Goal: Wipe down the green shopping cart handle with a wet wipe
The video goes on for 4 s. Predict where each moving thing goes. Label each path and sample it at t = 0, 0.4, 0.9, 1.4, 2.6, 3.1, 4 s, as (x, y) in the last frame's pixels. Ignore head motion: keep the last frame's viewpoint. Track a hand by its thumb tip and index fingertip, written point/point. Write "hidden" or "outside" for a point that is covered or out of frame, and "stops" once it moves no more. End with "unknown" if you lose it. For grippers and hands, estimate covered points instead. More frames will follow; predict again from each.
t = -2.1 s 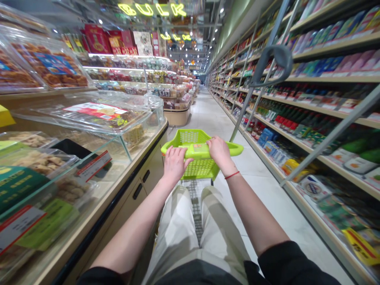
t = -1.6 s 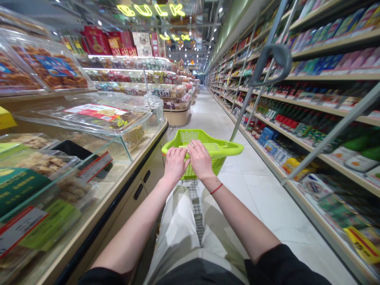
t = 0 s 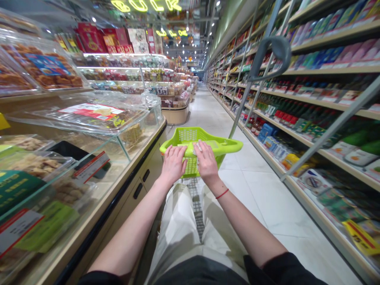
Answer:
white floral-patterned wipe: (197, 146) (216, 145) (225, 148) (207, 145) (231, 141) (228, 144) (221, 147)
right hand: (201, 157)/(193, 146) (217, 155)/(211, 141) (228, 153)/(221, 142) (210, 154)/(201, 145) (232, 138)/(227, 139) (228, 143)/(223, 142) (222, 149)/(219, 140)

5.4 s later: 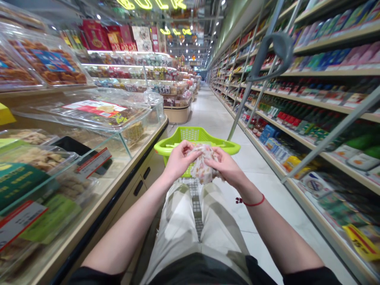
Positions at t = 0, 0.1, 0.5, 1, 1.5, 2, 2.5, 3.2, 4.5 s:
white floral-patterned wipe: (203, 162) (208, 159) (200, 168) (203, 170) (199, 186) (202, 178) (200, 173) (205, 168) (195, 149)
left hand: (201, 152)/(192, 152) (198, 152)/(188, 152) (185, 156)/(178, 154) (201, 166)/(200, 158) (201, 174)/(204, 164) (200, 175)/(207, 166) (192, 174)/(192, 180) (193, 163)/(197, 159) (182, 156)/(182, 139)
right hand: (206, 158)/(207, 151) (210, 157)/(211, 152) (221, 155)/(219, 156) (211, 150)/(213, 156) (204, 173)/(206, 168) (211, 155)/(208, 160) (214, 169)/(209, 174) (208, 165)/(203, 161) (204, 156)/(197, 140)

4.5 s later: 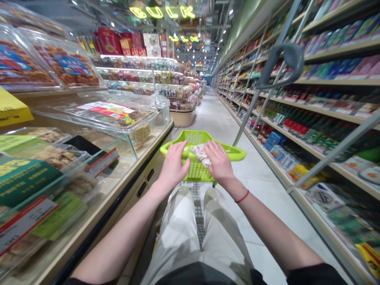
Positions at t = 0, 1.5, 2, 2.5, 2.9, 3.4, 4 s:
white floral-patterned wipe: (201, 154) (198, 148) (209, 149) (217, 147) (197, 151) (212, 153) (221, 154)
left hand: (189, 160)/(190, 143) (185, 161)/(186, 152) stops
right hand: (210, 161)/(204, 144) (198, 150)/(197, 143) (193, 149)/(193, 143) (215, 147)/(212, 146) (194, 158)/(190, 147) (207, 158)/(205, 147) (220, 159)/(218, 148)

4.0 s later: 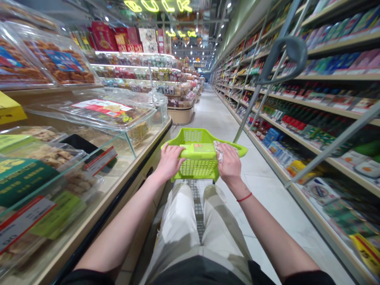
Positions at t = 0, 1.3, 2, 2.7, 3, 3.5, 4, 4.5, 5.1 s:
white floral-patterned wipe: (219, 150) (187, 154) (192, 147) (190, 146) (206, 138) (212, 148) (204, 150) (183, 149) (177, 151)
left hand: (184, 158)/(185, 151) (175, 158)/(178, 151) (176, 159)/(179, 151) (176, 159)/(179, 151) (175, 158)/(179, 151) (175, 159)/(179, 151) (176, 159)/(179, 151) (177, 159)/(180, 151) (173, 157)/(177, 147)
right hand: (218, 155)/(216, 144) (192, 160)/(184, 152) (187, 143)/(186, 141) (195, 153)/(187, 149) (210, 145)/(205, 139) (218, 149)/(211, 145) (204, 165)/(198, 144) (184, 155)/(183, 146) (183, 164)/(173, 154)

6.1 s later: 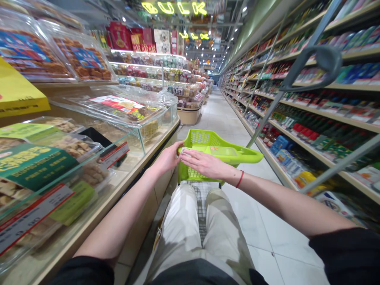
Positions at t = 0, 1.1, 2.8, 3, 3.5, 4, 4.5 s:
white floral-patterned wipe: (184, 151) (197, 156) (200, 149) (201, 154) (210, 155) (224, 156) (223, 153)
left hand: (179, 158)/(184, 144) (179, 158)/(187, 151) (181, 157)/(187, 152) (189, 158)/(192, 154) (189, 156)/(194, 152) (191, 158)/(195, 154) (191, 158)/(198, 152)
right hand: (193, 166)/(180, 162) (207, 168)/(192, 166) (201, 150)/(198, 151) (202, 156)/(194, 154) (211, 161)/(206, 150) (227, 169)/(220, 155) (226, 161)/(222, 149)

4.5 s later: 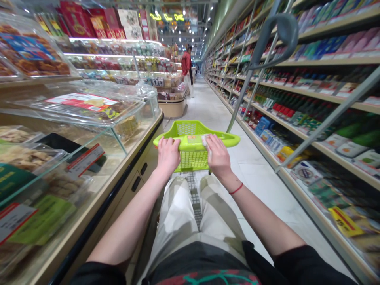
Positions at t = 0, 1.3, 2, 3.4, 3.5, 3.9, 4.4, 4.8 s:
white floral-patterned wipe: (205, 141) (196, 132) (198, 136) (211, 142) (199, 142) (222, 143) (186, 142) (215, 141)
left hand: (175, 151)/(181, 144) (172, 152)/(177, 145) (171, 151)/(175, 145) stops
right hand: (209, 149)/(204, 138) (195, 130)/(196, 133) (197, 135)/(197, 137) (209, 154)/(207, 140) (198, 156)/(192, 142) (225, 154)/(220, 140) (194, 156)/(182, 146) (220, 155)/(214, 141)

